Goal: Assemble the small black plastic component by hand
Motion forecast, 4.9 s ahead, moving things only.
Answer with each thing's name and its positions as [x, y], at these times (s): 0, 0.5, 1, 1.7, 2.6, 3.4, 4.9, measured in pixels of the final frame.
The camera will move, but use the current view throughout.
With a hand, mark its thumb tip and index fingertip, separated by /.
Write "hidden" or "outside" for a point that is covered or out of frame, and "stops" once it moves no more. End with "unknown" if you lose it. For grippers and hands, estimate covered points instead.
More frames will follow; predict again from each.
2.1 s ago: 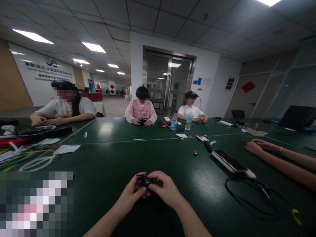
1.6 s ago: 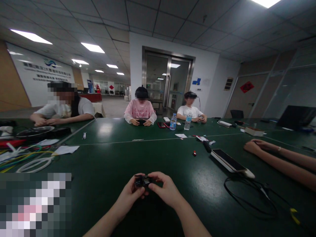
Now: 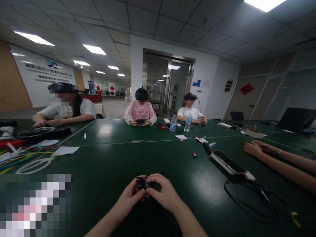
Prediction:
tiny dark insert piece: [146, 185] [158, 170] [164, 166] [145, 184] stops
left hand: [147, 189]/[147, 178] [144, 186]/[145, 177] [144, 186]/[145, 176] [146, 188]/[146, 178] [144, 187]/[145, 177] [140, 182]/[143, 174] [141, 183]/[143, 174]
right hand: [147, 191]/[145, 183] [158, 173]/[158, 169] [166, 167]/[166, 164] [148, 189]/[145, 183] [149, 189]/[147, 177] stops

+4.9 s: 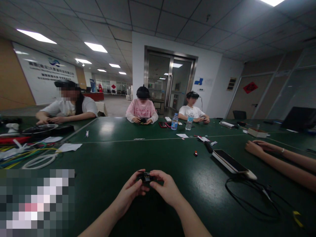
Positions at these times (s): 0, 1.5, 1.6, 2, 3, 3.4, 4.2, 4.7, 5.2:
black plastic component housing: [144, 178] [140, 185] [140, 184] [140, 184] [141, 182] [143, 183] [143, 183] [141, 185] [143, 183]
tiny dark insert piece: [147, 178] [146, 184] [146, 185] [145, 185] [145, 181] [158, 168] [155, 171] [145, 186] [146, 182]
left hand: [143, 179]/[145, 170] [149, 192]/[148, 178] [149, 193]/[148, 178] [149, 192]/[147, 179] [148, 189]/[147, 177] [149, 191]/[148, 178] [149, 191]/[148, 179] [147, 195]/[147, 178] [147, 182]/[148, 177]
right hand: [151, 184]/[149, 175] [147, 193]/[144, 183] [147, 193]/[144, 183] [147, 192]/[144, 184] [147, 187]/[144, 181] [158, 171]/[158, 166] [154, 175]/[154, 169] [146, 192]/[142, 183] [147, 192]/[142, 181]

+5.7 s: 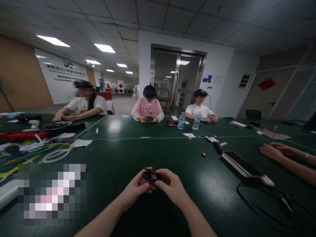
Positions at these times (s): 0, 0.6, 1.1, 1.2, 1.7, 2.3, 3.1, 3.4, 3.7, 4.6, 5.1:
tiny dark insert piece: [154, 176] [154, 176] [153, 175] [153, 175] [150, 177] [151, 178] [153, 180] [156, 175] [163, 169] [170, 165] [153, 177]
left hand: [151, 184]/[152, 169] [147, 177]/[152, 169] [145, 175]/[151, 169] [144, 173]/[152, 168] [141, 170]/[154, 169] [142, 170]/[153, 172] [144, 173]/[152, 175] [143, 172]/[151, 173] [142, 171]/[152, 171] [142, 171]/[151, 171] [145, 173]/[151, 174]
right hand: [157, 183]/[155, 173] [157, 182]/[155, 173] [158, 181]/[156, 171] [157, 182]/[156, 171] [156, 184]/[154, 170] [155, 185]/[153, 172] [155, 185]/[151, 178] [158, 180]/[156, 173] [163, 173]/[163, 167] [172, 167]/[172, 161] [155, 182]/[152, 174]

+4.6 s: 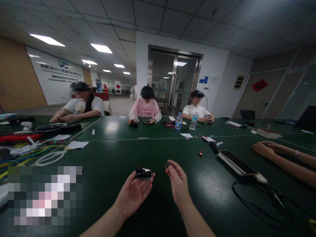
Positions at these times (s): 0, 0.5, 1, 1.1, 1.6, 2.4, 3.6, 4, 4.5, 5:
tiny dark insert piece: [167, 165] [150, 178] [150, 179] [150, 180] [150, 180] [150, 180] [148, 179] [149, 178] stops
right hand: [169, 167]/[169, 161] [152, 182]/[149, 175] [150, 185]/[146, 175] [150, 186]/[146, 174] [152, 185]/[147, 178] [151, 186]/[148, 178] [153, 186]/[149, 175] [153, 185]/[150, 175] [154, 184]/[151, 173] [153, 183]/[151, 173]

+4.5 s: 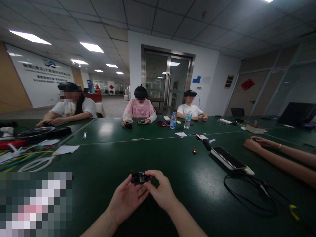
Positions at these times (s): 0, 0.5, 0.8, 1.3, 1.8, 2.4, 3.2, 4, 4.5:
right hand: [148, 184]/[145, 174] [147, 183]/[145, 174] [147, 183]/[145, 174] [146, 187]/[143, 176] [145, 189]/[142, 180] stops

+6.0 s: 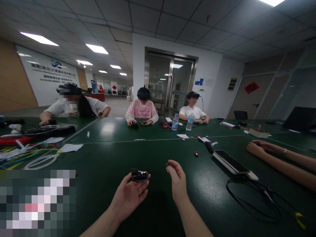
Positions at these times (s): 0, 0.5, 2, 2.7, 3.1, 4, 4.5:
tiny dark insert piece: [167, 164] [168, 164] [148, 178] [146, 181] [146, 180] [147, 179] [147, 182]
left hand: [136, 174]/[145, 172] [135, 173]/[146, 172] [139, 175]/[145, 176] [139, 177]/[145, 177] [138, 176]/[147, 176] [145, 187]/[144, 173] [146, 188]/[146, 175]
right hand: [169, 166]/[168, 161] [169, 166]/[170, 161] [150, 183]/[148, 175] [148, 188]/[143, 178] [150, 187]/[147, 173] [150, 185]/[149, 174] [149, 187]/[146, 181]

